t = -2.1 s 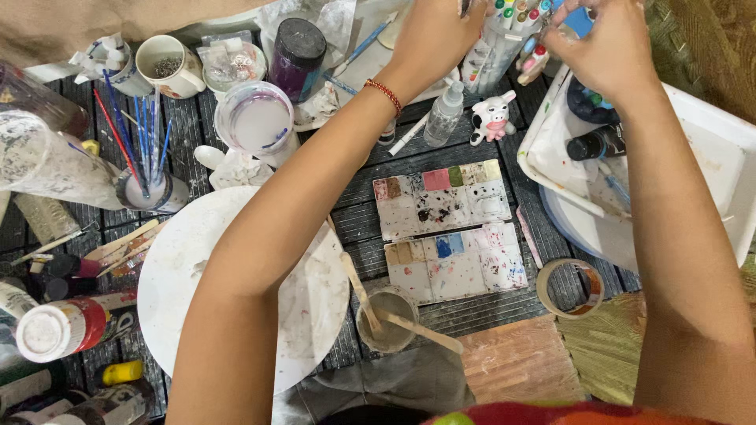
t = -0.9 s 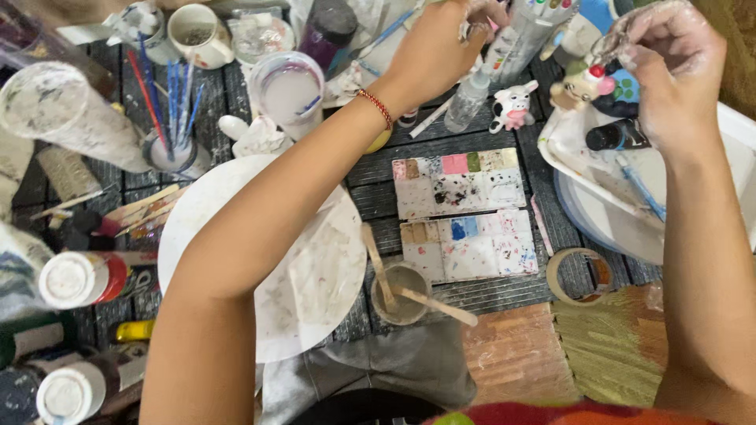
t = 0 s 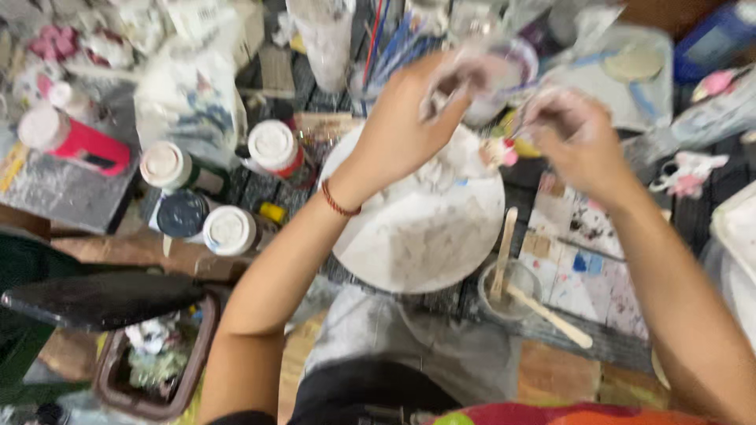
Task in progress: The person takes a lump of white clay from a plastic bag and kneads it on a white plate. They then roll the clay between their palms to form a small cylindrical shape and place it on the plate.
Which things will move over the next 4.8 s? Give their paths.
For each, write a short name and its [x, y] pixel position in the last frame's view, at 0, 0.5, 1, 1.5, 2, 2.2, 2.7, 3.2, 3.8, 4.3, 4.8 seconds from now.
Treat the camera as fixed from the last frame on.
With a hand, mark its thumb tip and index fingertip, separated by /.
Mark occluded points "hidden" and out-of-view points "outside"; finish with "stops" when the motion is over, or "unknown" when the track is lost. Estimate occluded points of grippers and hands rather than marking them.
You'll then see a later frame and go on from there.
cream animal figurine keychain: [496, 152] [511, 142] [507, 134] [509, 138] [499, 136] [494, 130] [446, 121] [395, 129] [357, 110] [256, 143] [266, 154]
left hand: [472, 93]/[491, 66] [482, 98]/[501, 85] [478, 102]/[492, 86] [481, 103]/[498, 93] [476, 103]/[492, 89] [470, 99]/[486, 86] [417, 97]/[430, 83] [375, 103]/[383, 91] [348, 104]/[344, 79] [251, 133]/[233, 106] [241, 155]/[229, 132]
right hand: [531, 130]/[533, 121] [532, 118]/[537, 107] [534, 99]/[539, 93] [531, 99]/[533, 95] [520, 99]/[523, 94] [513, 93]/[517, 87] [465, 85]/[467, 79] [417, 91]/[419, 87] [389, 81]/[390, 74] [296, 107]/[295, 100] [279, 100]/[277, 97]

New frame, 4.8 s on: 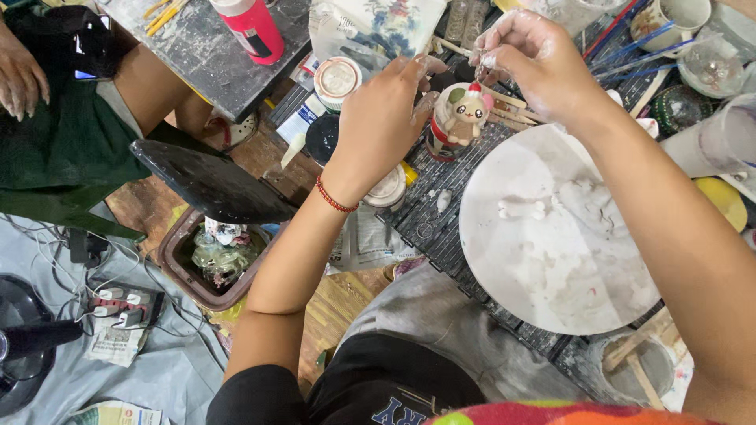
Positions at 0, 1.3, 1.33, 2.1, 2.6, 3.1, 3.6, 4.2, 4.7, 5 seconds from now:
cream animal figurine keychain: [465, 114] [496, 121] stops
large rough lump of white clay: [594, 209] [594, 209] [615, 206] [658, 182] [634, 159] [629, 219] [643, 204] [712, 252] [713, 257] [599, 127]
smooth ball of white clay: hidden hidden hidden hidden hidden hidden hidden hidden outside [711, 310]
left hand: [432, 101]/[438, 70] [570, 229]/[608, 171] [575, 229]/[611, 170] [636, 221]/[661, 158] [618, 193]/[624, 139] [626, 252]/[655, 198] [622, 239]/[640, 176] [659, 285]/outside [668, 278]/[733, 185] [575, 160]/[593, 108]
right hand: [491, 56]/[493, 52] [618, 248]/[645, 187] [616, 251]/[639, 197] [704, 210]/[718, 161] [638, 212]/[650, 199] [653, 206]/[687, 214] outside [707, 235]/[740, 233] outside outside

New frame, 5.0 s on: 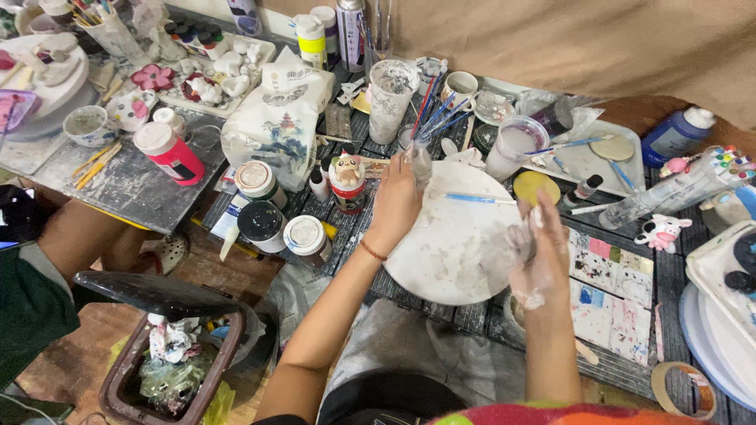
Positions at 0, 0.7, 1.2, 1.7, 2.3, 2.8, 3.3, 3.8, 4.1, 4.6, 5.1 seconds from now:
large rough lump of white clay: [418, 162] [409, 161] [382, 166] [382, 166] [382, 166] [382, 166] [382, 166] [382, 166] [384, 163] [382, 164] [396, 130]
smooth ball of white clay: [522, 242] [480, 255] [462, 252] [492, 257] [470, 264] [464, 275] [459, 277] [394, 228] [393, 229] [397, 229] [401, 224]
left hand: [419, 187]/[411, 153] [441, 182]/[413, 143] [465, 215]/[497, 191] [465, 238]/[495, 187] [419, 224]/[461, 182] [451, 227]/[473, 173] [458, 252]/[476, 190] [386, 214]/[397, 208] [387, 216]/[397, 212] [395, 215]/[404, 215] [408, 212]/[411, 202]
right hand: [545, 217]/[543, 198] [498, 229]/[501, 207] [462, 236]/[486, 192] [488, 240]/[524, 191] [469, 258]/[500, 201] [466, 268]/[510, 218] [469, 269]/[502, 216] [392, 164]/[388, 144] [392, 175]/[391, 154] [390, 183]/[391, 159] [401, 144]/[405, 127]

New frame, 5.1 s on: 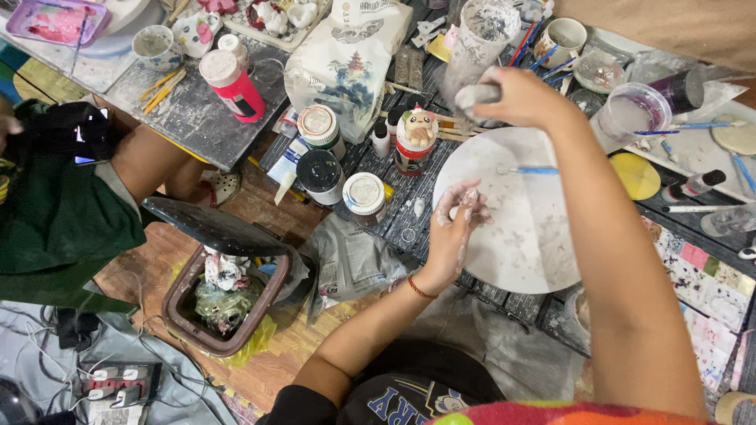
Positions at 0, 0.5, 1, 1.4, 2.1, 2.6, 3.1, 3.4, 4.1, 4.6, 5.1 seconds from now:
large rough lump of white clay: [477, 98] [551, 135] [601, 141] [642, 129] [553, 129] [535, 144] [527, 152] [520, 157] [498, 176] [497, 165] [501, 170]
smooth ball of white clay: [461, 209] [475, 184] [477, 186] [481, 178] [476, 163] [483, 185] [497, 179] [531, 187] [540, 299] [472, 188] [484, 173]
clear sheet of colorful gem stickers: [461, 85] [519, 120] [524, 127] [524, 138] hidden hidden hidden hidden hidden hidden hidden
left hand: [472, 198]/[477, 185] [500, 172]/[504, 152] [503, 171]/[508, 165] [497, 158]/[508, 155] [478, 126]/[491, 108] [489, 157]/[492, 125] [506, 170]/[503, 131] [508, 171]/[522, 139] [548, 290]/[579, 212] [486, 177]/[491, 167] [501, 170]/[502, 138]
right hand: [475, 114]/[482, 92] [557, 139]/[556, 122] [639, 130]/[583, 125] [688, 121]/[625, 118] [551, 139]/[557, 133] [528, 157]/[537, 126] [515, 173]/[510, 142] [560, 138]/[568, 98] [574, 303]/[671, 241] [510, 157]/[539, 138] [509, 152]/[509, 142]

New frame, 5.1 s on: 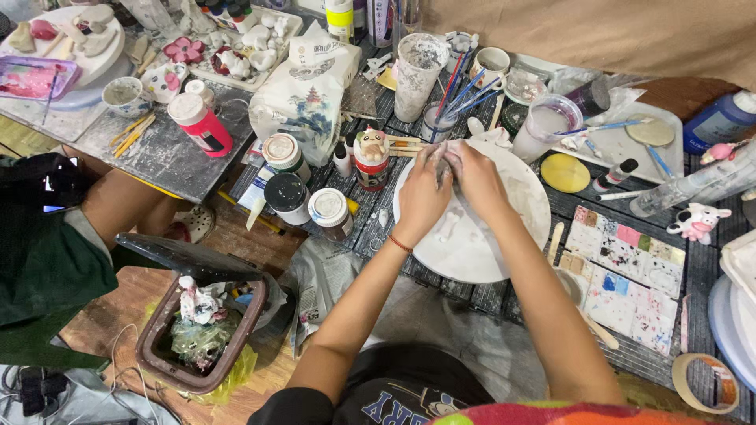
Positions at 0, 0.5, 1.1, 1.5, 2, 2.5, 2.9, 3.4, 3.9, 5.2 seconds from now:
smooth ball of white clay: [435, 177] [486, 154] [490, 271] [498, 250] [539, 261] [517, 276] [526, 278] [512, 283] [508, 276] [496, 265]
left hand: [448, 172]/[444, 145] [430, 161]/[428, 135] [444, 200]/[454, 230] [495, 245]/[506, 223] [503, 269]/[531, 214] [525, 306]/[519, 196] [474, 238]/[526, 185] [503, 251]/[537, 191] [488, 262]/[514, 203] [495, 266]/[488, 219]
right hand: [453, 158]/[453, 149] [484, 156]/[484, 144] [479, 267]/[493, 248] [537, 238]/[541, 200] [537, 253]/[573, 217] [500, 291]/[542, 230] [521, 278]/[583, 218] [503, 323]/[554, 262] [520, 303]/[564, 240] [469, 267]/[508, 242]

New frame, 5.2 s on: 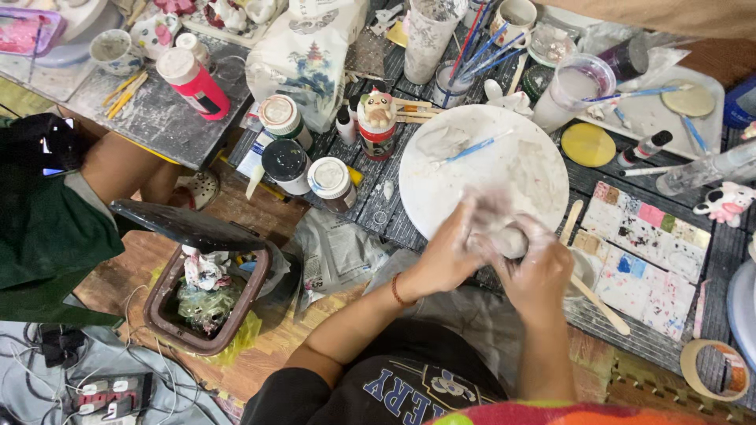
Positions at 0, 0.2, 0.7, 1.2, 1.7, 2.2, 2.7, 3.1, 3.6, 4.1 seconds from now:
smooth ball of white clay: [506, 242] [494, 243] [459, 230] [436, 204] [439, 215] [438, 215] [467, 230] [466, 243] [463, 243] [431, 204]
left hand: [505, 244]/[501, 192] [489, 247]/[497, 227] [454, 214]/[463, 206] [436, 199]/[450, 196] [443, 217]/[452, 208] [442, 219]/[455, 220] [452, 227]/[468, 207] [467, 242]/[477, 242] [444, 217]/[475, 229] [421, 194]/[430, 183]
right hand: [477, 243]/[521, 218] [474, 262]/[507, 236] [462, 224]/[463, 226] [497, 167]/[494, 162] [460, 138]/[468, 117] [496, 174]/[482, 151] [466, 242]/[477, 195] [477, 245]/[486, 205] [472, 230]/[472, 218] [468, 127]/[462, 111]

